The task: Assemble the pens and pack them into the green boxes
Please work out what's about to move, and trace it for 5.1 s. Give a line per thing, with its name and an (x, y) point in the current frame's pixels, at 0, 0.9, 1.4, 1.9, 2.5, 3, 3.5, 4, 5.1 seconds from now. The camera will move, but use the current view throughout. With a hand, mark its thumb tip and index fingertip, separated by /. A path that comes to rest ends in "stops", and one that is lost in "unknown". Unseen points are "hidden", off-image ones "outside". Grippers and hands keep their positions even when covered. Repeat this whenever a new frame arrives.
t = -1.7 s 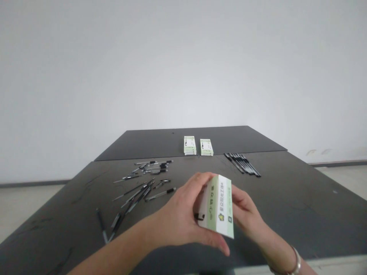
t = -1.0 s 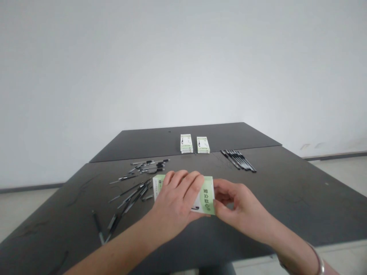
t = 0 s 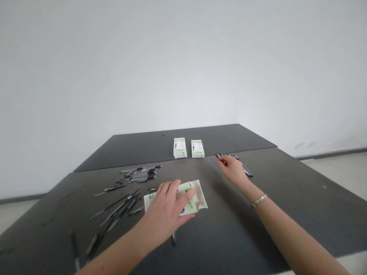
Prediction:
black gel pen: (223, 160) (218, 179) hidden hidden hidden hidden hidden hidden hidden
black gel pen: (228, 167) (228, 167) (228, 167) (228, 164) (216, 177) (190, 193) hidden hidden hidden
black gel pen: (232, 169) (232, 169) (232, 169) (232, 169) (232, 169) (232, 169) (232, 169) (228, 163) (190, 191)
left hand: (191, 214)/(193, 192) (193, 213)/(191, 181) (191, 209)/(189, 180) (192, 208)/(189, 178) (190, 210)/(187, 179) (192, 211)/(188, 182) (192, 210)/(189, 180) (193, 210)/(190, 180) (194, 211)/(191, 183)
right hand: (219, 164)/(217, 167) (217, 179)/(229, 153) (210, 184)/(200, 180) (222, 164)/(224, 160) (210, 179)/(227, 155) (202, 190)/(200, 171) (216, 170)/(210, 173) (227, 164)/(228, 166) (203, 190)/(193, 183)

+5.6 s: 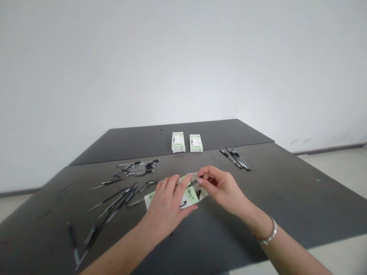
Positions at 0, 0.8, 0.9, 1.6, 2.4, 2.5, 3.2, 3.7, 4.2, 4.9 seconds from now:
black gel pen: (231, 158) (227, 156) (224, 156) (197, 184) hidden hidden hidden hidden hidden hidden
black gel pen: (237, 158) (237, 158) (237, 158) (237, 158) (229, 158) (230, 158) (215, 173) (201, 178) hidden hidden
black gel pen: (240, 158) (240, 158) (240, 158) (240, 158) (240, 158) (240, 158) (240, 158) (240, 158) (236, 158) (226, 169)
left hand: (192, 205)/(190, 177) (190, 201)/(188, 173) (190, 201)/(188, 173) (196, 207)/(193, 176) (193, 200)/(190, 173) (193, 201)/(190, 173) (198, 209)/(196, 179) (198, 210)/(196, 179) (191, 204)/(189, 176) (195, 209)/(190, 179)
right hand: (201, 179)/(199, 177) (222, 153)/(224, 152) (221, 154)/(223, 154) (210, 171)/(207, 159) (232, 160)/(232, 162) (231, 159)/(231, 161) (206, 177)/(223, 153) (208, 173)/(209, 158) (230, 155)/(226, 154) (229, 164)/(237, 150)

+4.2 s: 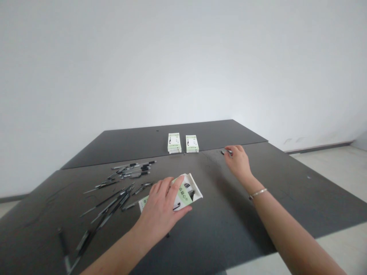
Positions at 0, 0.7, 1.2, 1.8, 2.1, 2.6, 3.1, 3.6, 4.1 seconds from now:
green and white pen box: (169, 197) (172, 200) (171, 205) (172, 202) (169, 199) (171, 196) (171, 196) (170, 197) (168, 198)
black gel pen: (231, 159) (219, 170) (200, 178) (184, 186) hidden hidden hidden hidden hidden
black gel pen: (235, 161) (235, 161) (235, 161) (235, 161) (235, 161) (222, 163) hidden (180, 175) (164, 189)
left hand: (187, 206)/(184, 178) (190, 210)/(186, 180) (193, 216)/(187, 184) (193, 213)/(188, 182) (187, 209)/(185, 179) (189, 205)/(186, 174) (189, 204)/(185, 175) (190, 204)/(184, 175) (187, 207)/(181, 176)
right hand: (224, 156)/(221, 154) (222, 164)/(230, 151) (208, 172)/(205, 171) (198, 186)/(189, 181) (227, 155)/(224, 152) (224, 164)/(226, 166) (216, 164)/(216, 163) (199, 179)/(203, 169) (202, 183)/(193, 171)

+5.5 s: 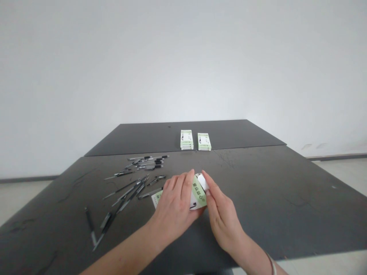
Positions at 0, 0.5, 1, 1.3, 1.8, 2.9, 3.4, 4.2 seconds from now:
left hand: (200, 199)/(196, 171) (197, 196)/(193, 168) (199, 193)/(195, 165) (203, 196)/(192, 162) (205, 201)/(197, 166) (209, 206)/(199, 176) (213, 206)/(201, 170) (208, 203)/(201, 168)
right hand: (207, 192)/(201, 173) (201, 197)/(199, 170) (208, 190)/(202, 168) (216, 196)/(204, 179) (217, 198)/(204, 177) (210, 192)/(199, 174) (209, 189)/(202, 173) (219, 205)/(208, 191)

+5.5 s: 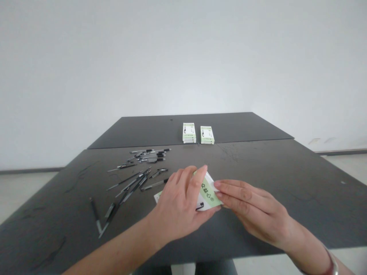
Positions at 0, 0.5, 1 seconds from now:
green and white pen box: (189, 196) (191, 196) (189, 185)
left hand: (217, 205)/(207, 168) (218, 208)/(209, 173) (211, 191)/(205, 168)
right hand: (233, 206)/(217, 198) (225, 205)/(219, 200) (216, 199)/(210, 171)

